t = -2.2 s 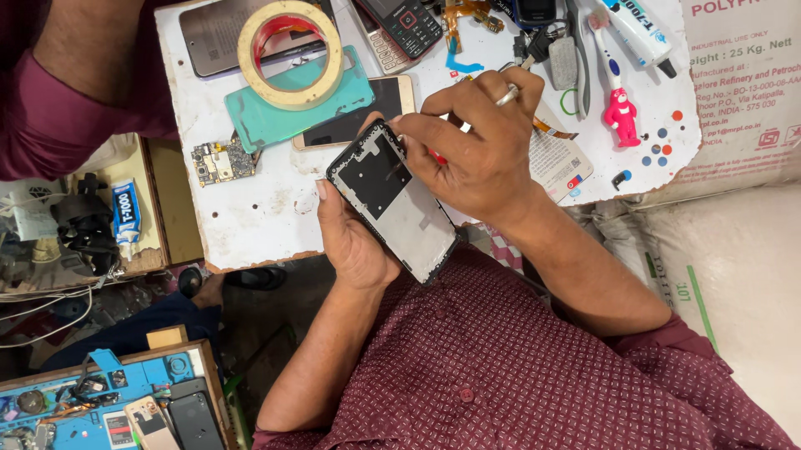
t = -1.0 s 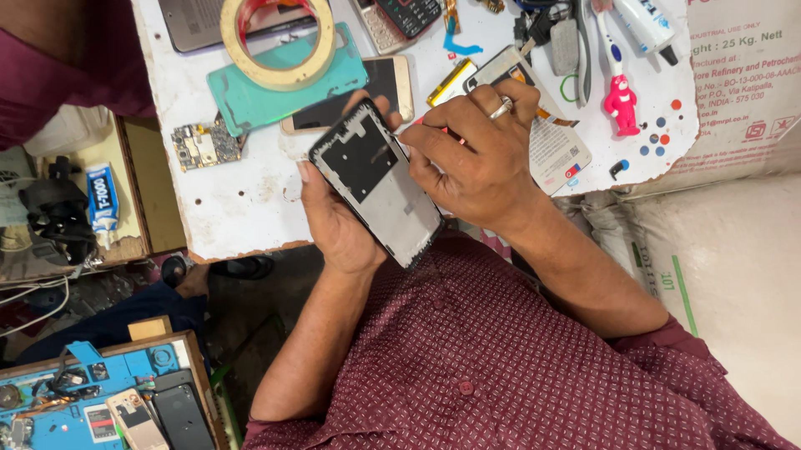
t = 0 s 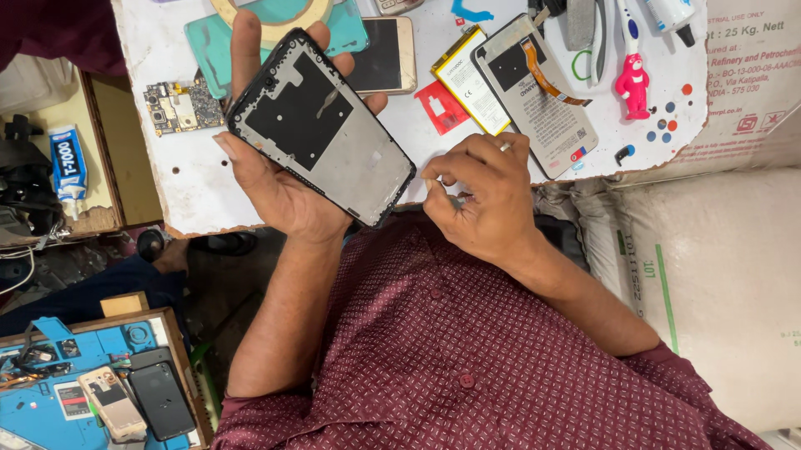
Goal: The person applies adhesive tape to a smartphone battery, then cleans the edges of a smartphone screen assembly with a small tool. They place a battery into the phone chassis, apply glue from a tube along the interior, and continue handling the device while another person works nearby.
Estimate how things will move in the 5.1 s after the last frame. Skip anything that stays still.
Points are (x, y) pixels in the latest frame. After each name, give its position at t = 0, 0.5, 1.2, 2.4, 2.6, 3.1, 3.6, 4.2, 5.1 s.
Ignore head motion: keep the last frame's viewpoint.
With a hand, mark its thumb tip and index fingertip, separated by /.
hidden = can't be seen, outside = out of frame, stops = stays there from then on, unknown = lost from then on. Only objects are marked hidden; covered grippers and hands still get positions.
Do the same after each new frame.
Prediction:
black and silver phone chassis: (322, 129) (309, 123) (310, 121) (297, 138) (291, 140) (280, 143) (292, 133) (317, 116) (374, 114)
small metal scraper blade: (419, 175) (423, 173) (414, 165) (468, 141) (462, 145) (425, 139) (425, 147) stops
left hand: (219, 149)/(250, 41) (201, 143)/(238, 43) (208, 129)/(243, 50) (181, 152)/(232, 63) (177, 155)/(227, 61) (161, 156)/(218, 70) (177, 138)/(241, 61) (195, 109)/(289, 32) (282, 122)/(372, 57)
right hand: (433, 185)/(429, 178) (439, 178)/(438, 171) (424, 173)/(422, 169) (484, 149)/(477, 145) (479, 150)/(474, 145) (440, 151)/(440, 135) (531, 160)/(571, 127) (521, 183)/(587, 139) (372, 312)/(395, 243)

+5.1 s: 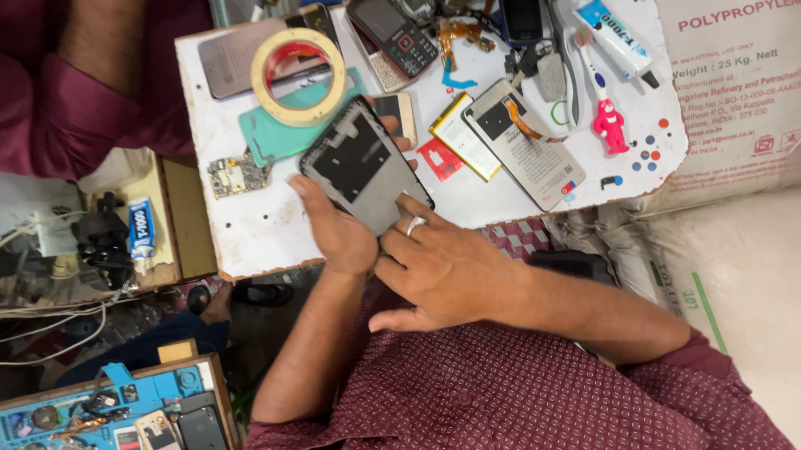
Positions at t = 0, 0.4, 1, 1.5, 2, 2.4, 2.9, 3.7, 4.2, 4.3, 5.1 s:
black and silver phone chassis: (365, 167) (379, 180) (379, 170) (364, 169) (378, 164) (381, 162) (371, 158) (322, 118) (363, 110) (360, 106) (448, 151)
phone screen with orange flex cable: (523, 144) (523, 144) (523, 144) (523, 144) (523, 144) (523, 144) (523, 144) (534, 134) (533, 146) (535, 142) (468, 162)
left hand: (291, 184)/(362, 123) (294, 190)/(376, 116) (306, 178)/(382, 103) (272, 190)/(337, 101) (294, 205)/(348, 126) (385, 181)/(380, 163) (329, 184)/(348, 116) (263, 150)/(316, 90) (377, 123)/(377, 79) (386, 124)/(367, 74) (487, 220)/(426, 113)
right hand: (380, 333)/(398, 271) (367, 341)/(393, 284) (367, 349)/(392, 305) (385, 260)/(420, 134) (405, 240)/(438, 136) (410, 245)/(450, 136) (400, 243)/(444, 131) (533, 197)/(597, 142) (539, 195)/(590, 147) (540, 191)/(595, 141) (533, 222)/(559, 121)

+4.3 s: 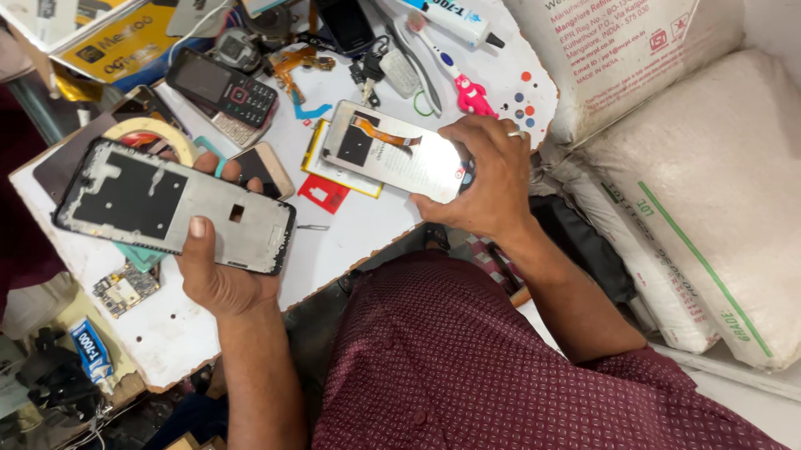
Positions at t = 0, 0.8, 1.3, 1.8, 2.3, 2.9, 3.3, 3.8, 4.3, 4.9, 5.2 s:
black and silver phone chassis: (175, 207) (274, 224) (195, 251) (156, 262) (149, 267) (123, 260) (130, 248) (157, 231) (99, 266) (82, 240) (126, 220)
phone screen with orange flex cable: (397, 151) (297, 226) (224, 250) (193, 259) (179, 261) (150, 259) (161, 243) (213, 211) (246, 216) (251, 183) (397, 106)
left hand: (200, 221)/(181, 165) (330, 284)/(248, 186) (278, 290)/(169, 202) (257, 289)/(141, 205) (245, 296)/(126, 211) (205, 287)/(103, 214) (208, 277)/(131, 191) (253, 259)/(158, 168) (230, 300)/(104, 192) (219, 278)/(122, 154) (65, 318)/(130, 168)
right hand: (421, 198)/(448, 133) (379, 266)/(362, 157) (342, 254)/(318, 168) (312, 246)/(297, 190) (297, 204)/(275, 179) (337, 175)/(326, 169) (344, 174)/(327, 102) (304, 252)/(261, 139) (332, 247)/(307, 103) (313, 238)/(297, 85) (445, 145)/(402, 2)

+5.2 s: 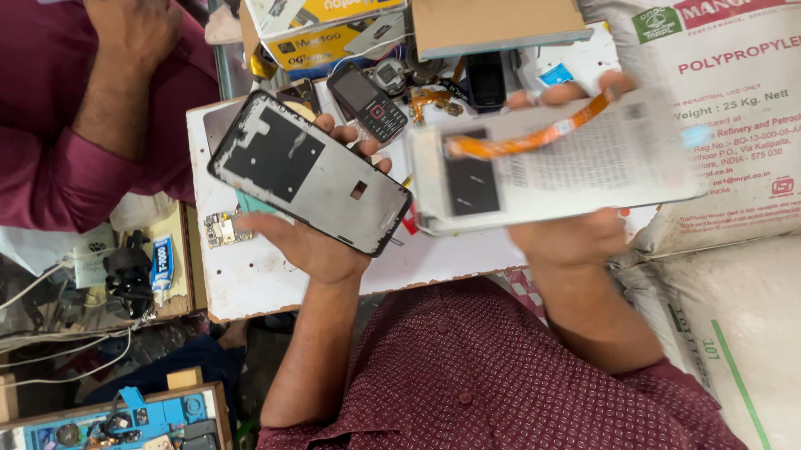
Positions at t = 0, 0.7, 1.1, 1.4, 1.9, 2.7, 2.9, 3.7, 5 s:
black and silver phone chassis: (309, 174) (325, 182) (343, 184) (348, 185) (356, 197) (364, 204) (364, 204) (371, 206) (384, 220)
phone screen with orange flex cable: (557, 162) (467, 183) (434, 181) (428, 180) (391, 195) (378, 205) (373, 206) (373, 204) (384, 219)
left hand: (247, 230)/(325, 136) (286, 229)/(308, 141) (324, 242)/(326, 144) (335, 245)/(340, 147) (363, 255)/(364, 176) (345, 259)/(373, 173) (337, 257)/(369, 166) (347, 262)/(367, 160) (376, 256)/(381, 174)
right hand: (602, 211)/(600, 88) (455, 220)/(473, 115) (422, 234)/(431, 128) (415, 233)/(423, 126) (382, 249)/(370, 132) (373, 258)/(355, 157) (369, 261)/(352, 162) (365, 263)/(348, 169) (364, 266)/(346, 180)

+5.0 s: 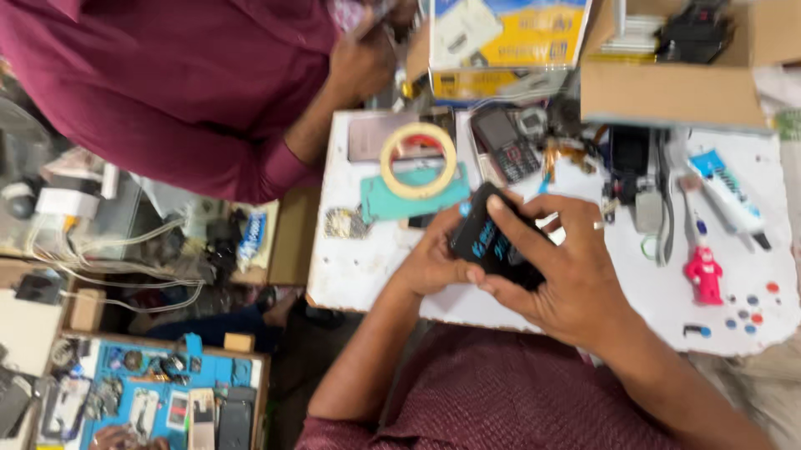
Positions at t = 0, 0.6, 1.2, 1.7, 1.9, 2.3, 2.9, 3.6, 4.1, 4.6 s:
black and silver phone chassis: (501, 240) (456, 201) (451, 204) (469, 249) (471, 247) (471, 244) (493, 215) (530, 210) (547, 209) (546, 216)
phone screen with orange flex cable: (501, 239) (456, 199) (451, 202) (469, 248) (471, 246) (472, 243) (493, 213) (530, 208) (547, 208) (547, 215)
left hand: (483, 271)/(495, 195) (392, 210)/(440, 147) (391, 221)/(425, 142) (441, 306)/(436, 211) (440, 304)/(430, 211) (440, 299)/(426, 206) (485, 283)/(437, 211) (539, 269)/(486, 219) (539, 298)/(507, 230) (496, 236)/(497, 198)
right hand: (473, 278)/(487, 195) (493, 296)/(505, 236) (496, 254)/(493, 242) (553, 220)/(539, 205) (551, 226)/(544, 215) (552, 222)/(545, 218) (560, 219)/(546, 191) (547, 209)/(531, 201) (551, 211)/(537, 199) (543, 221)/(537, 206)

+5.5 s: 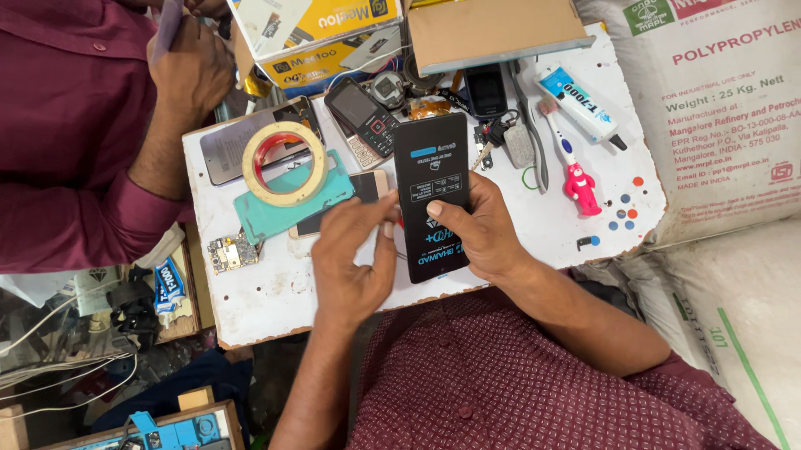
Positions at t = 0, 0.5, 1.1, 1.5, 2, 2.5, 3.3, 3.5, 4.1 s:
black and silver phone chassis: (434, 198) (427, 203) (441, 185) (452, 168) (461, 151) (441, 193) (438, 199) stops
phone screen with orange flex cable: (434, 198) (427, 202) (441, 184) (452, 167) (461, 150) (441, 192) (438, 200) stops
left hand: (381, 223)/(388, 185) (365, 197)/(375, 152) (389, 224)/(403, 191) (402, 241)/(415, 210) (413, 257)/(419, 232) (400, 185)/(342, 127) (406, 189)/(365, 159) (405, 198)/(368, 169) (410, 222)/(373, 201)
right hand: (430, 206)/(423, 193) (426, 212)/(417, 192) (441, 188)/(432, 173) (451, 172)/(444, 157) (461, 157)/(454, 142) (442, 204)/(432, 184) (441, 222)/(436, 197) (446, 221)/(440, 191) (475, 200)/(476, 173)

